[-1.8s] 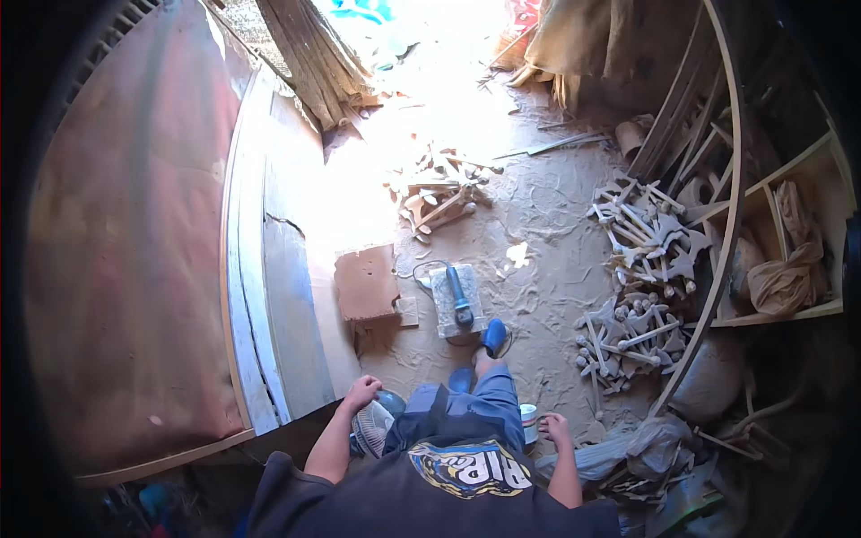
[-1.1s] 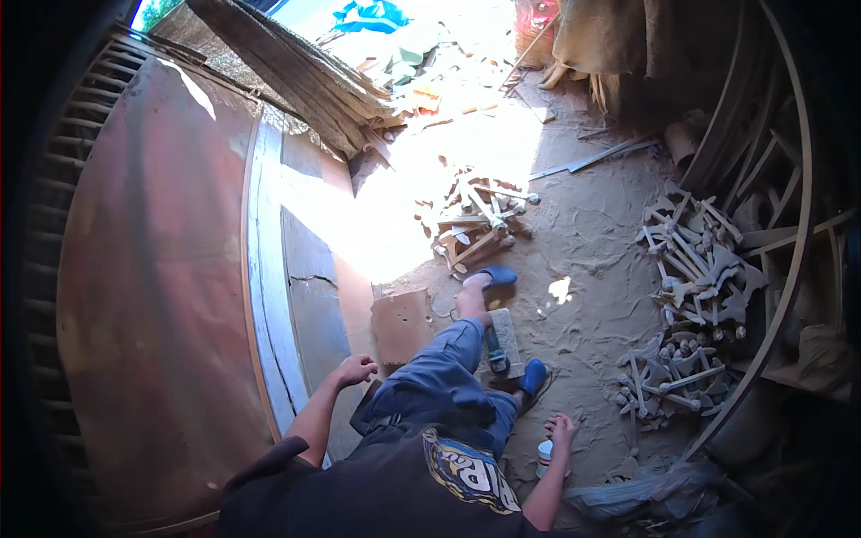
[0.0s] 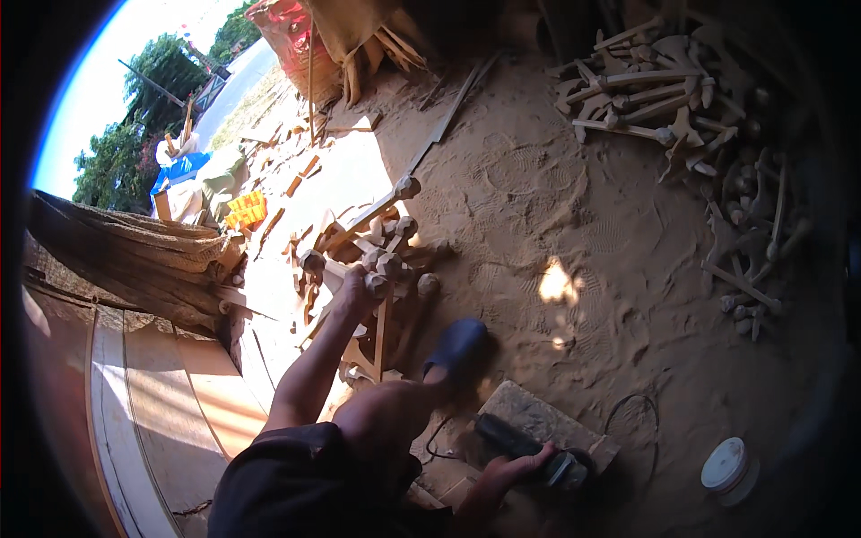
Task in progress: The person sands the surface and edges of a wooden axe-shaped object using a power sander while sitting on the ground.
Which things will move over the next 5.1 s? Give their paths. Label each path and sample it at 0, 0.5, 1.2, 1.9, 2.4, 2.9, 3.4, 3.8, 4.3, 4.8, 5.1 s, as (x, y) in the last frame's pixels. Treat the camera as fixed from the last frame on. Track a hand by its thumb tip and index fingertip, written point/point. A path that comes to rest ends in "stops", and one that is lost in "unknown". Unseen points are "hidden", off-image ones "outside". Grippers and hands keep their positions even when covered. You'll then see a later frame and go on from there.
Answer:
wooden toy axe: (334, 269) (249, 350) (254, 218) (482, 452) (472, 434) (475, 430) (473, 431) (473, 439) stops
angle grinder power sander: (535, 453) (531, 488) outside (534, 526) (515, 503) (517, 504) (521, 500) (524, 499) stops
left hand: (371, 264)/(380, 263) (313, 407)/(316, 394) (306, 213)/(313, 206) (517, 425)/(516, 419) (520, 429)/(522, 419) stops
right hand: (543, 454)/(540, 454) (573, 491)/(562, 477) outside (502, 524)/(564, 518) (485, 498)/(550, 500) (486, 498)/(551, 499) (489, 496)/(553, 496) (495, 494)/(559, 497) (498, 495)/(561, 499) (500, 490)/(564, 495) (501, 490)/(566, 493)

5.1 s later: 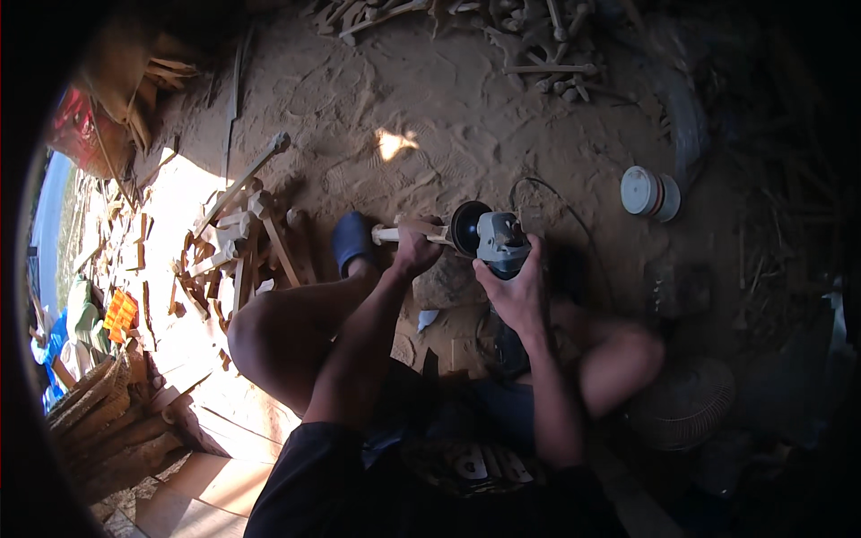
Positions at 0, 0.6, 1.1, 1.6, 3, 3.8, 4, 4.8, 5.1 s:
wooden toy axe: (417, 235) (417, 234) (417, 235) (417, 236) (386, 250) (385, 252) (386, 251) (382, 241) (421, 157)
angle grinder power sander: (503, 256) (503, 263) (501, 260) (499, 255) (532, 253) (525, 258) (521, 255) (551, 253) (605, 246)
left hand: (445, 238)/(442, 235) (444, 237)/(440, 236) (443, 238)/(440, 235) (443, 238)/(441, 234) (415, 244)/(416, 243) (418, 244)/(435, 228) (419, 242)/(430, 231) (419, 224)/(426, 215) (428, 178)/(410, 157)
right hand: (475, 265)/(524, 232) (475, 275)/(523, 241) (475, 272)/(525, 238) (473, 265)/(521, 233) (516, 269)/(559, 220) (510, 275)/(550, 223) (510, 272)/(550, 220) (530, 267)/(576, 223) (580, 248)/(633, 222)

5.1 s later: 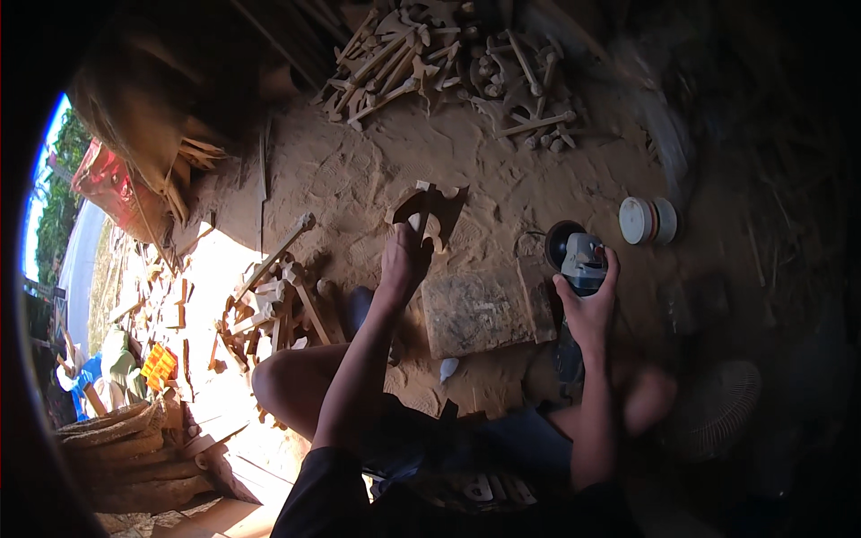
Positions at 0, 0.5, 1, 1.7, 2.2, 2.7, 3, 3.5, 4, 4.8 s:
wooden toy axe: (422, 226) (456, 335) (457, 337) (459, 336) (448, 320) (352, 264) (388, 270) (406, 263) (410, 261) (412, 254)
angle grinder power sander: (581, 273) (511, 302) (482, 307) (474, 282) (523, 295) (573, 283) (545, 291) (487, 320) (490, 324) (478, 306)
left hand: (430, 242)/(414, 227) (478, 346)/(467, 337) (475, 351)/(467, 337) (477, 354)/(469, 340) (464, 339)/(451, 318) (335, 246)/(327, 227) (377, 236)/(379, 247) (408, 247)/(410, 259) (415, 246)/(417, 257) (424, 247)/(425, 254)
right hand: (558, 279)/(604, 246) (494, 318)/(518, 269) (473, 328)/(488, 277) (464, 300)/(483, 250) (508, 312)/(530, 265) (555, 294)/(589, 250) (525, 304)/(554, 256) (479, 341)/(490, 291) (481, 346)/(491, 294) (471, 327)/(480, 276)

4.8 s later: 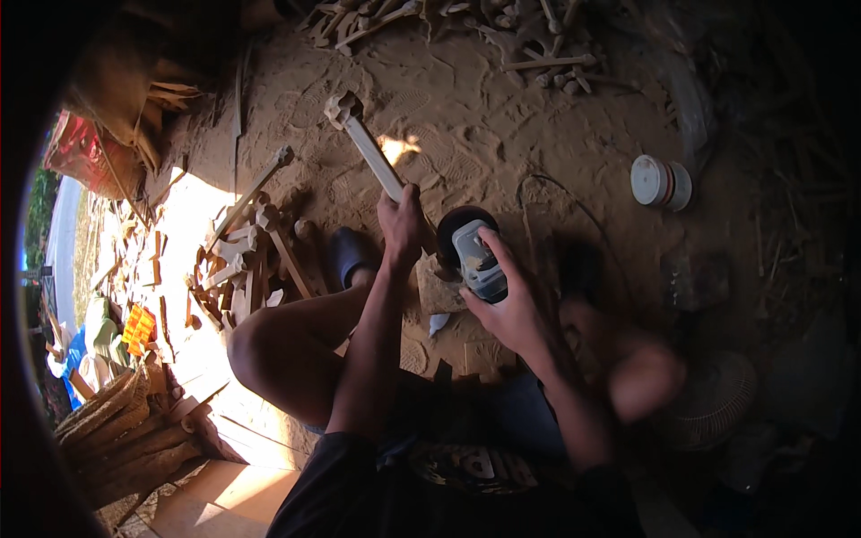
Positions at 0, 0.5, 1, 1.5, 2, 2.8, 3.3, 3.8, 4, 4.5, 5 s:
wooden toy axe: (397, 195) (395, 200) (394, 198) (388, 202) (382, 224) (385, 221) (432, 239) (473, 264) (472, 269) (477, 261) (483, 258)
angle grinder power sander: (482, 268) (506, 291) (488, 277) (499, 287) (513, 278) (512, 278) (580, 265) (567, 267) (521, 281) (429, 306) (451, 291)
left hand: (412, 186)/(413, 195) (404, 185)/(405, 195) (407, 187)/(408, 197) (397, 189)/(398, 198) (375, 200)/(373, 214) (377, 199)/(374, 215) (414, 232)/(423, 233) (386, 284)/(380, 288) (410, 308)/(404, 307) (389, 291)/(401, 309) (385, 294)/(393, 310)
right hand: (471, 293)/(486, 231) (491, 315)/(507, 254) (476, 301)/(489, 239) (489, 310)/(501, 248) (502, 300)/(524, 239) (501, 298)/(525, 239) (553, 276)/(589, 229) (551, 281)/(584, 235) (506, 301)/(525, 251) (430, 326)/(427, 276) (448, 310)/(452, 260)

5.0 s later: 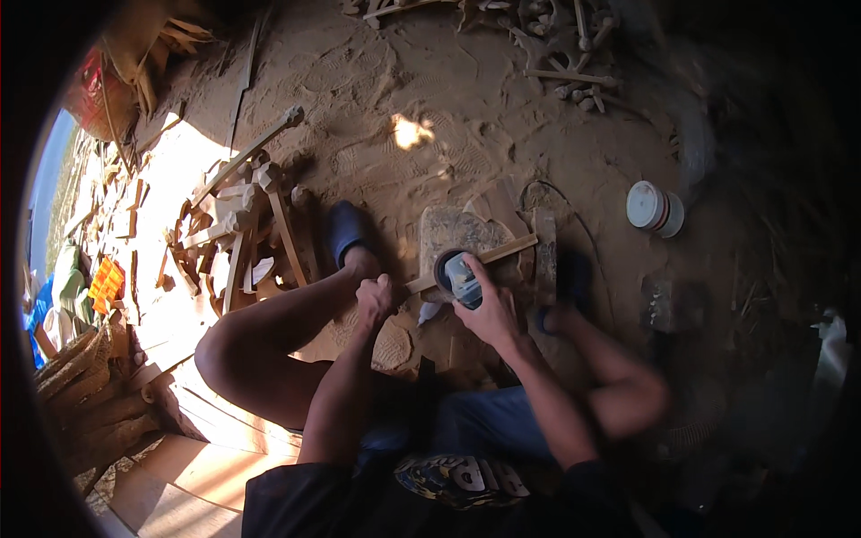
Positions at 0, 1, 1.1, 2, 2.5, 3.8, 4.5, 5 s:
wooden toy axe: (490, 254) (470, 250) (472, 253) (496, 246) (495, 258) (481, 266) (494, 258) (491, 264)
angle grinder power sander: (464, 282) (550, 243) (553, 245) (626, 267) (603, 261) (497, 274) (487, 279) (563, 261)
left hand: (385, 276)/(389, 293) (374, 275)/(375, 294) (381, 276)/(381, 295) (405, 298)/(430, 274) (399, 278)/(407, 292) (398, 281)/(401, 301) stops
right hand: (458, 301)/(470, 251) (537, 251)/(561, 218) (542, 256)/(566, 223) (610, 259)/(646, 240) (584, 265)/(624, 234) (490, 290)/(507, 244) (485, 299)/(499, 254) (548, 272)/(573, 242)

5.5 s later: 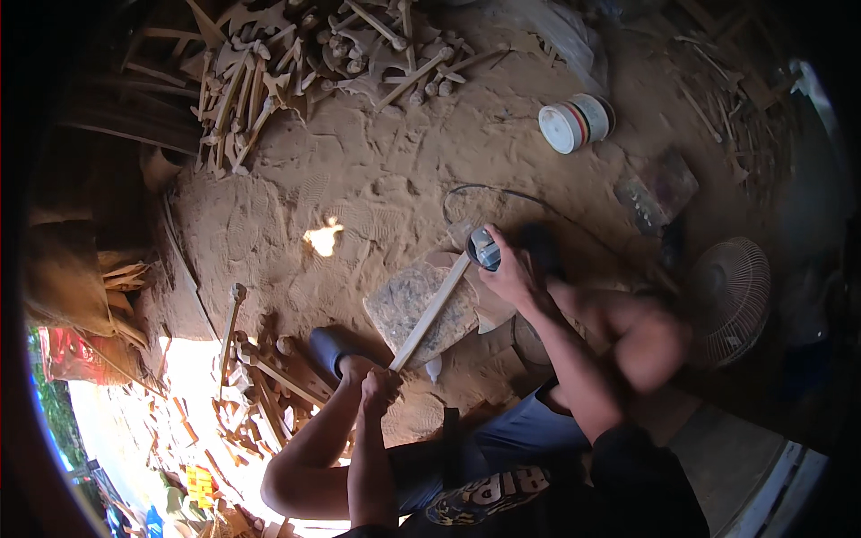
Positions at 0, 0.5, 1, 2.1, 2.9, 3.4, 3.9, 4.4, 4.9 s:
wooden toy axe: (443, 295) (430, 287) (407, 330) (417, 327) (395, 328) (354, 301) (360, 324) (359, 334) (360, 332)
angle grinder power sander: (487, 252) (536, 225) (467, 273) (407, 293) (441, 295) (470, 271) (453, 288) (430, 306) (429, 300)
left hand: (384, 368)/(392, 381) (422, 312)/(413, 305) (431, 331)/(440, 351) (439, 337)/(452, 360) (397, 355)/(399, 345) (315, 294)/(325, 296) (393, 314)/(372, 312) stops
right hand: (481, 268)/(490, 224) (512, 238)/(542, 180) (461, 294)/(470, 235) (402, 312)/(402, 260) (440, 319)/(440, 262) (460, 294)/(469, 232) (451, 311)/(448, 258) (425, 322)/(419, 267) (427, 319)/(421, 265)

